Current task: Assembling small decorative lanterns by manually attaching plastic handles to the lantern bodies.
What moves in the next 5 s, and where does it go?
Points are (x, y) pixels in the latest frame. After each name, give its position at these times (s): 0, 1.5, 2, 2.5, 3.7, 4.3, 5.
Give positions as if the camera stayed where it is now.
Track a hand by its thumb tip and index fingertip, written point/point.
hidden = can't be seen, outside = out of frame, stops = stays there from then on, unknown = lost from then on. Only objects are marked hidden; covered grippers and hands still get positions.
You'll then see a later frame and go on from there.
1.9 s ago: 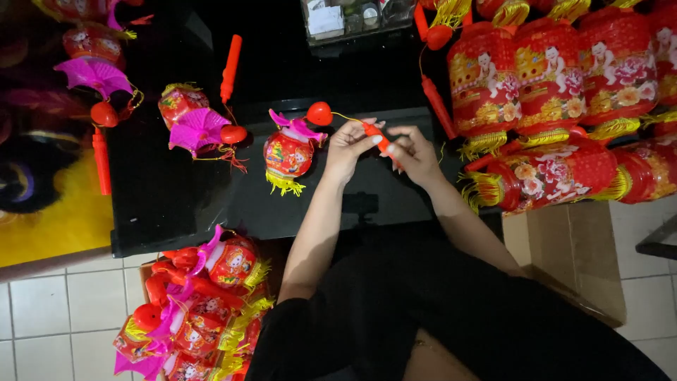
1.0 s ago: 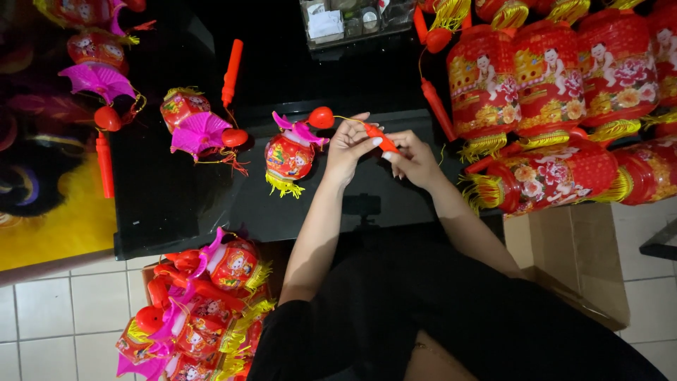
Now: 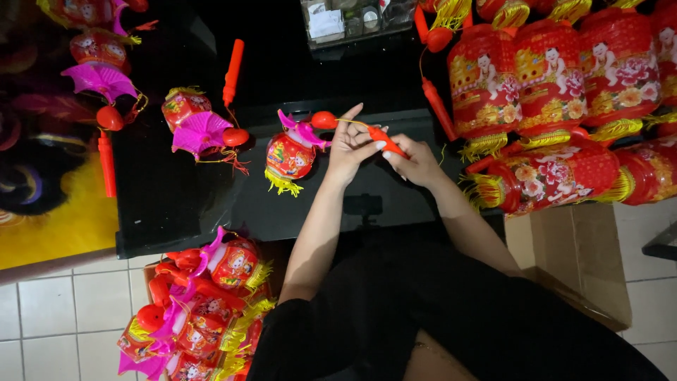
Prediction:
small red lantern with pink roof: (292, 153) (350, 162) (361, 171) (371, 175) (366, 200) (358, 172) (318, 159)
red plastic lantern handle: (388, 143) (411, 151) (414, 169) (418, 175) (408, 182) (410, 180) (396, 149)
left hand: (384, 146)/(360, 106) (325, 155)/(355, 151) (331, 171)/(364, 170) (373, 205)/(361, 165) (359, 224)/(353, 174) (332, 174)/(368, 176) (334, 170)/(307, 148)
right hand: (384, 155)/(384, 150) (415, 135)/(396, 150) (419, 149)/(399, 163) (416, 166)/(406, 166) (411, 204)/(405, 187) (415, 159)/(393, 165) (401, 147)/(392, 153)

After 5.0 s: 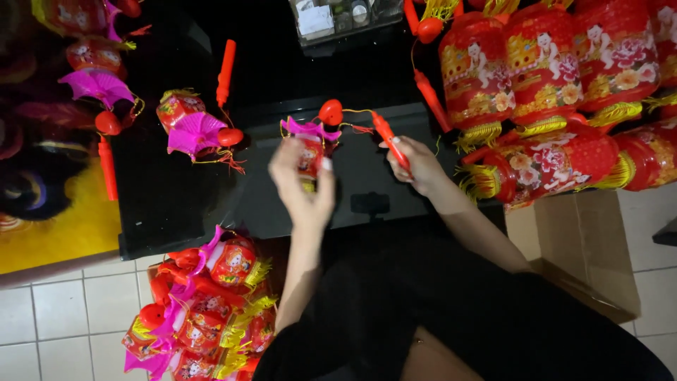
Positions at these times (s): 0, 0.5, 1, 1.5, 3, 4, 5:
red plastic lantern handle: (390, 141) (391, 138) (385, 141) (384, 139) (384, 134) (381, 142) (375, 153)
left hand: (326, 163)/(298, 142) (390, 133)/(396, 119) (379, 136)/(385, 118) (369, 133)/(369, 118) (363, 126)/(364, 115) (349, 124)/(357, 118) (352, 121)/(359, 113)
right hand: (396, 139)/(387, 145) (396, 135)/(387, 149) (391, 143)/(383, 144) (389, 152)/(394, 132) (403, 146)/(413, 125) (389, 152)/(389, 142) (356, 163)/(364, 154)

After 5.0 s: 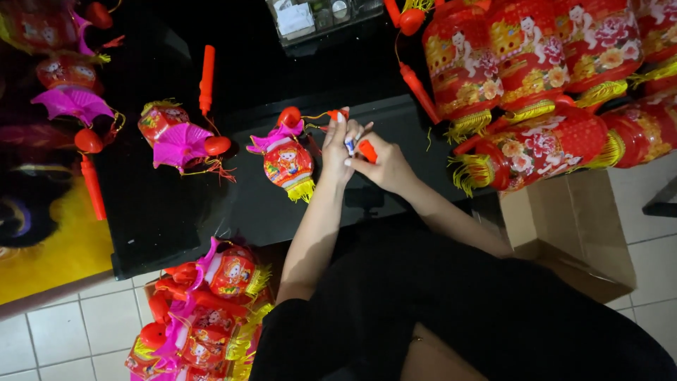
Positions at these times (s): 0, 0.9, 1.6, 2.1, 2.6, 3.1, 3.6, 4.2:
red plastic lantern handle: (367, 150) (390, 103) (361, 140) (366, 135) (367, 136) (366, 130) (370, 131) (372, 133)
blue and white battery: (350, 146) (380, 100) stops
left hand: (340, 119)/(347, 111) (351, 121)/(351, 107) (340, 122)/(344, 109) (348, 124)/(344, 113) (351, 123)/(346, 112) stops
right hand: (349, 162)/(356, 152) (377, 112)/(389, 103) (369, 159)/(367, 153) (379, 155)/(379, 140) (372, 154)/(380, 140) (390, 139)/(387, 152) (381, 142)/(383, 148) (379, 143)/(387, 131)

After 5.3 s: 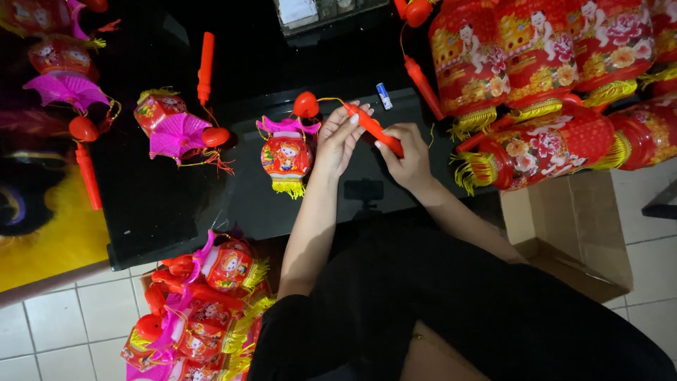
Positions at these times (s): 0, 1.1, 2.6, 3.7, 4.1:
small red lantern with pink roof: (286, 153) (286, 153) (310, 157) (241, 278) outside
red plastic lantern handle: (376, 130) (376, 130) (382, 151) hidden hidden
left hand: (356, 119)/(357, 103) (357, 120)/(359, 105) (320, 181)/(280, 140) (258, 306)/(212, 292) outside
right hand: (377, 142)/(385, 131) (375, 143)/(385, 132) (399, 157)/(392, 145) (259, 244)/(241, 231) outside

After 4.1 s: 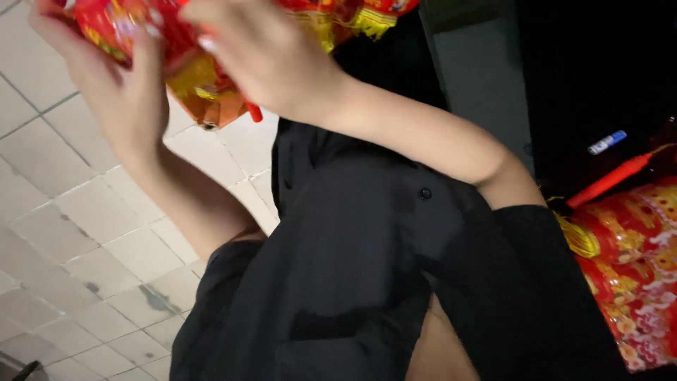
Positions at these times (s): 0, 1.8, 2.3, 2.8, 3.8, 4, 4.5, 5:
small red lantern with pink roof: (132, 26) hidden (177, 38) stops
small red lantern with pink roof: hidden hidden hidden (639, 202) (599, 91) (587, 96) (598, 76) (604, 74)
left hand: (139, 30)/(84, 3) outside (597, 90)/outside (573, 233)/outside (595, 125)/(636, 76) (578, 123)/(642, 72) (577, 146)/(643, 97) (593, 115)/(607, 105)

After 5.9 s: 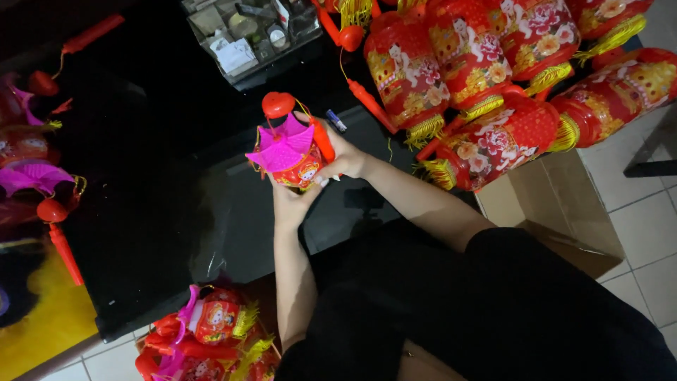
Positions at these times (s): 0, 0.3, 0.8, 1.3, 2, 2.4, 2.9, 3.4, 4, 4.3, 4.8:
small red lantern with pink roof: (290, 157) (296, 144) (303, 137) (300, 174) (306, 155) (292, 161) (259, 142) (314, 146) (310, 146) (312, 141) (323, 158)
left hand: (327, 184)/(284, 155) (309, 176)/(314, 175) (307, 206)/(288, 184) (303, 188)/(243, 161) (302, 196)/(259, 176) (327, 187)/(271, 159) (295, 156)/(226, 148) (327, 175)/(279, 147) (305, 180)/(305, 180) (307, 201)/(305, 203) (255, 186)/(254, 172)
right hand: (312, 183)/(299, 112) (311, 176)/(302, 110) (322, 166)/(309, 107) (327, 196)/(298, 133) (324, 179)/(312, 134) (321, 172)/(312, 140) (328, 150)/(325, 155) (324, 175)/(316, 149) (317, 173)/(316, 130) (319, 173)/(317, 125) (324, 177)/(318, 119)

